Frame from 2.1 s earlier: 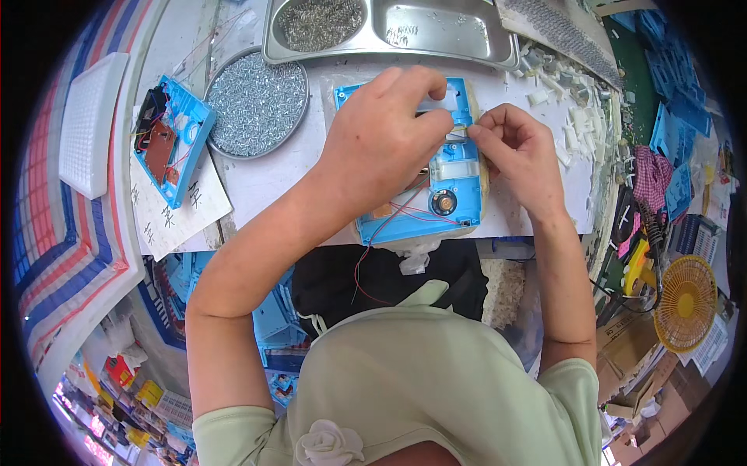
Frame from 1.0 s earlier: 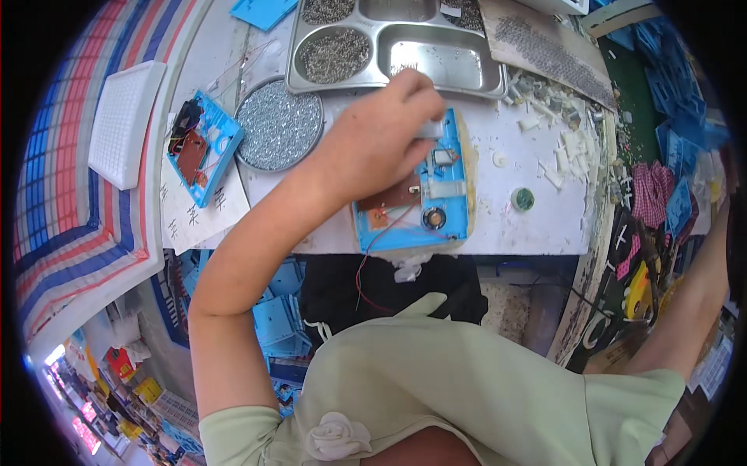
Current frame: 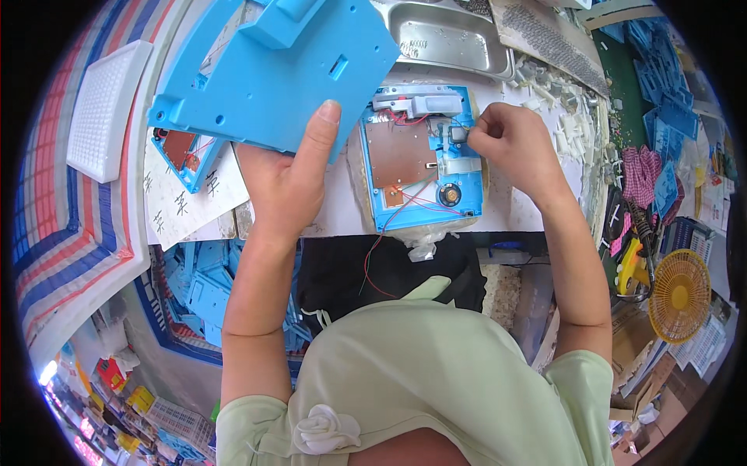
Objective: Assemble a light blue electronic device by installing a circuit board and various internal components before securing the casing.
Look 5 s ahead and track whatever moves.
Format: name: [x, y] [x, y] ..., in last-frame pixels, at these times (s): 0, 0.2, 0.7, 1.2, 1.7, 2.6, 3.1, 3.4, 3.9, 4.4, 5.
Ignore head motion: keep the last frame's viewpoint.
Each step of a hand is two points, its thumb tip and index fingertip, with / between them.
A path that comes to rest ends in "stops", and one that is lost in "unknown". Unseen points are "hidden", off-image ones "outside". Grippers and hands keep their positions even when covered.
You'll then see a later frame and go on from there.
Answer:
light blue back cover: [284, 72] [259, 86] [240, 101] [254, 100] [569, 121] [543, 145] [456, 104] [444, 149] [424, 150] [416, 153] [424, 151]
blue housing with circuit board and grey mechanism: [420, 157] [420, 157] [420, 157] [420, 157] [420, 157] [427, 153] [449, 202] [449, 202] [365, 105] hidden hidden
left hand: [331, 104]/[314, 86] [313, 117]/[299, 97] [294, 131]/[257, 101] [309, 132]/[273, 93] [453, 205]/[471, 171] [420, 196]/[445, 171] [455, 130]/[411, 53] [418, 175]/[379, 91] [395, 179]/[358, 116] [384, 189]/[357, 144] [386, 243]/[369, 159]
right hand: [473, 134]/[482, 136] [468, 134]/[481, 130] [469, 131]/[475, 137] [487, 137]/[489, 136] [603, 156]/[579, 130] [582, 177]/[563, 155] [516, 135]/[514, 102] [475, 188]/[504, 135] [468, 188]/[471, 138] [465, 189]/[457, 149] [479, 191]/[461, 144]

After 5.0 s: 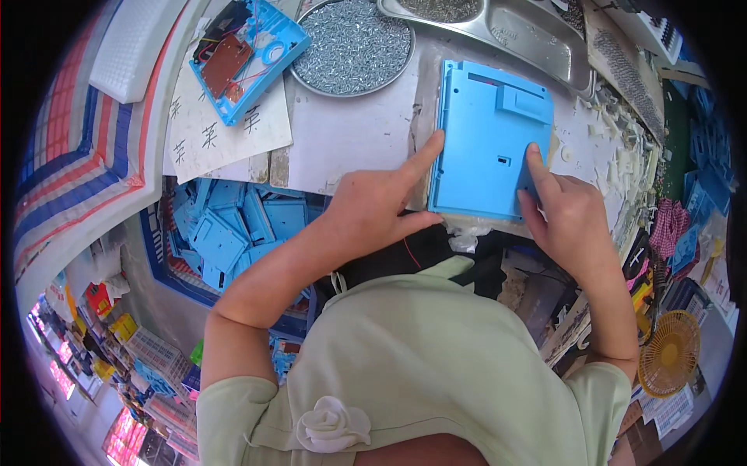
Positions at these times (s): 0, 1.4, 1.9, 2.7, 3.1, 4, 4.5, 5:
left hand: [427, 223]/[434, 134] [389, 78]/[381, 75] [449, 97]/[433, 89] [353, 64]/[342, 62] [386, 69]/[371, 67] [369, 60]/[356, 55] [361, 55]/[349, 55] [462, 162]/[465, 154]
right hand: [531, 197]/[528, 146] [557, 65]/[555, 65] [550, 93]/[547, 88] [398, 41]/[388, 37] [372, 35]/[370, 31] [533, 187]/[544, 186] [598, 156]/[601, 133] unknown

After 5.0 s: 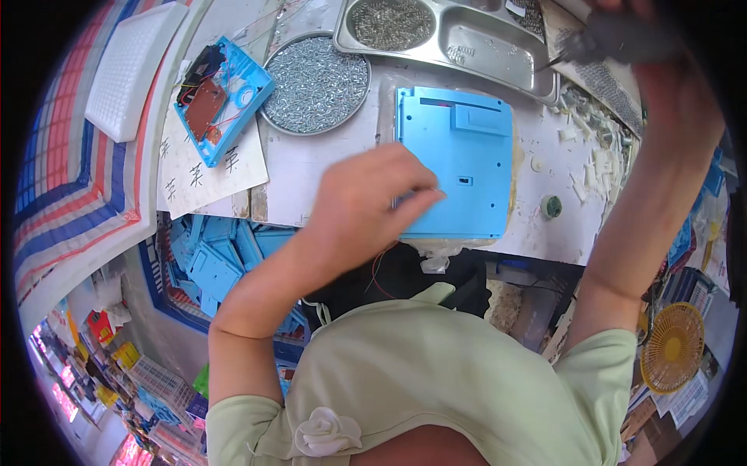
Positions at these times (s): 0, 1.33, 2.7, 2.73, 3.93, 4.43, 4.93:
grey electric screwdriver: [619, 40] [641, 305] [647, 242] [642, 217] [640, 96] [612, 220] [629, 214]
left hand: [424, 187]/[426, 179] [327, 80]/[311, 87] [447, 213]/[454, 199] [447, 213]/[455, 200] [449, 214]/[455, 202] [434, 199]/[433, 191] [443, 204]/[437, 194]

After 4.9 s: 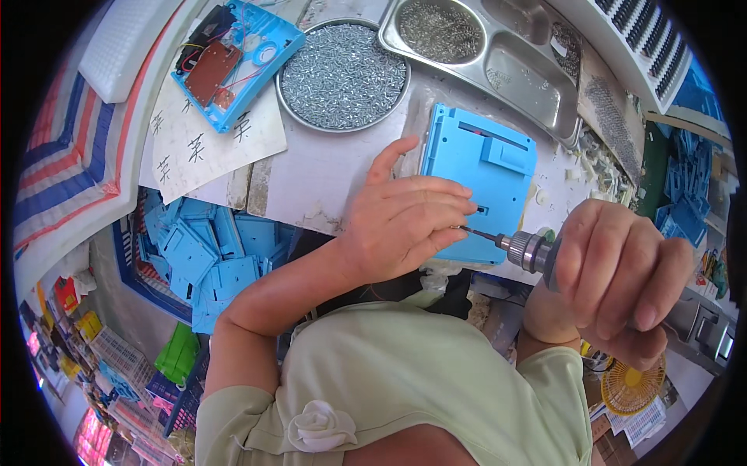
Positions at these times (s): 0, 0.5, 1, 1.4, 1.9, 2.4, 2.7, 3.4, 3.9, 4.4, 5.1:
grey electric screwdriver: [642, 297] [636, 141] [616, 105] [612, 150] [634, 255] [590, 284] [562, 308] [596, 342] [542, 370] [637, 303] [638, 244]
left hand: [460, 231]/[457, 221] [422, 207]/[408, 208] [451, 222]/[446, 224] [450, 220]/[448, 219] [431, 195]/[439, 182] [358, 104]/[351, 97] [366, 98]/[344, 99] [416, 248]/[418, 239] [380, 242]/[397, 192] [463, 222]/[486, 207] [461, 224]/[484, 208]
right hand: [636, 378]/[643, 320] [634, 124]/[603, 87] [525, 57]/[511, 76] [499, 96]/[506, 111] [643, 333]/[623, 252] [487, 330]/[502, 259] [408, 298]/[452, 267] [541, 420]/[547, 358] [419, 356]/[450, 340] [634, 304]/[627, 277] [626, 225]/[614, 217]

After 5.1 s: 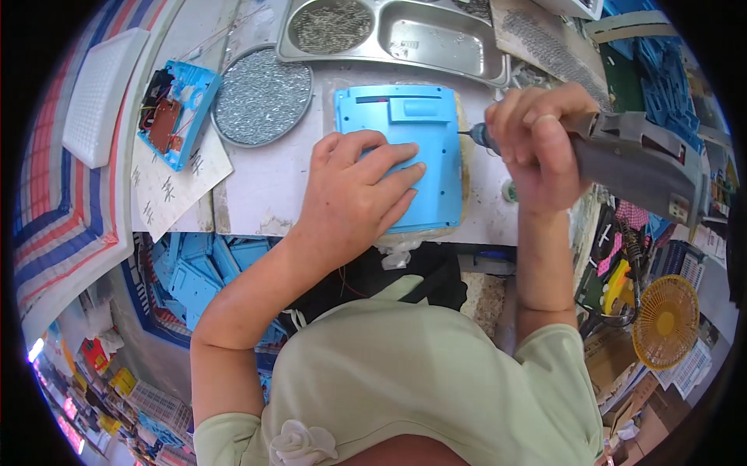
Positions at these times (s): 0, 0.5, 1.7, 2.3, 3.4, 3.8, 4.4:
light blue back cover: [403, 151] [406, 169] hidden hidden hidden hidden hidden
blue housing with circuit board and black mechanism: [177, 113] [177, 113] [400, 154] [391, 157] [399, 156] stops
grey electric screwdriver: [607, 154] [641, 215] hidden hidden hidden hidden hidden
left hand: [401, 195]/[416, 171] [394, 118]/[404, 84] [352, 260]/[346, 258] [358, 242]/[357, 234] [358, 264]/[344, 270] [351, 261]/[339, 266] [347, 270]/[339, 271]
right hand: [552, 119]/[536, 118] [653, 234]/[640, 200] [493, 114]/[415, 103] [430, 156]/[437, 122] [402, 227]/[400, 208] [413, 217]/[408, 200] [421, 214]/[408, 198]

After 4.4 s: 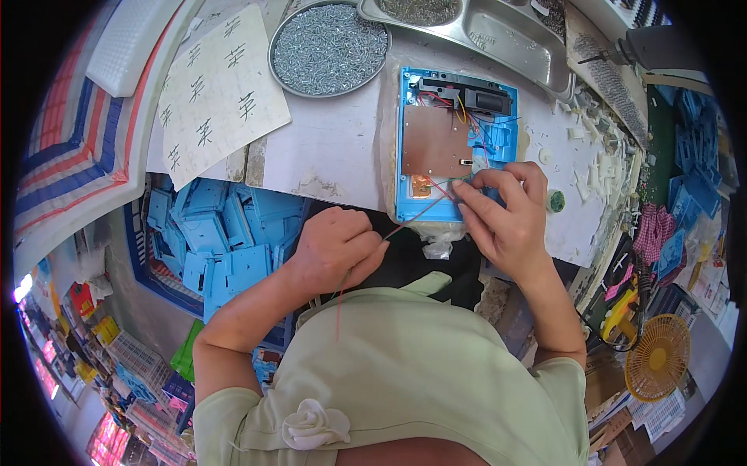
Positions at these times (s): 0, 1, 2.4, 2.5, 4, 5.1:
blue housing with circuit board and black mechanism: [456, 144] [451, 145] [471, 140] stops
left hand: [381, 248]/[374, 247] [375, 249]/[370, 250] [390, 228]/[400, 216] [389, 229]/[400, 217] [383, 230]/[397, 217] [482, 190]/[489, 184]
right hand: [470, 206]/[465, 187] [476, 205]/[469, 188] [622, 99]/[624, 89] [638, 74]/[639, 65] [540, 182]/[544, 159] [528, 245]/[549, 218]

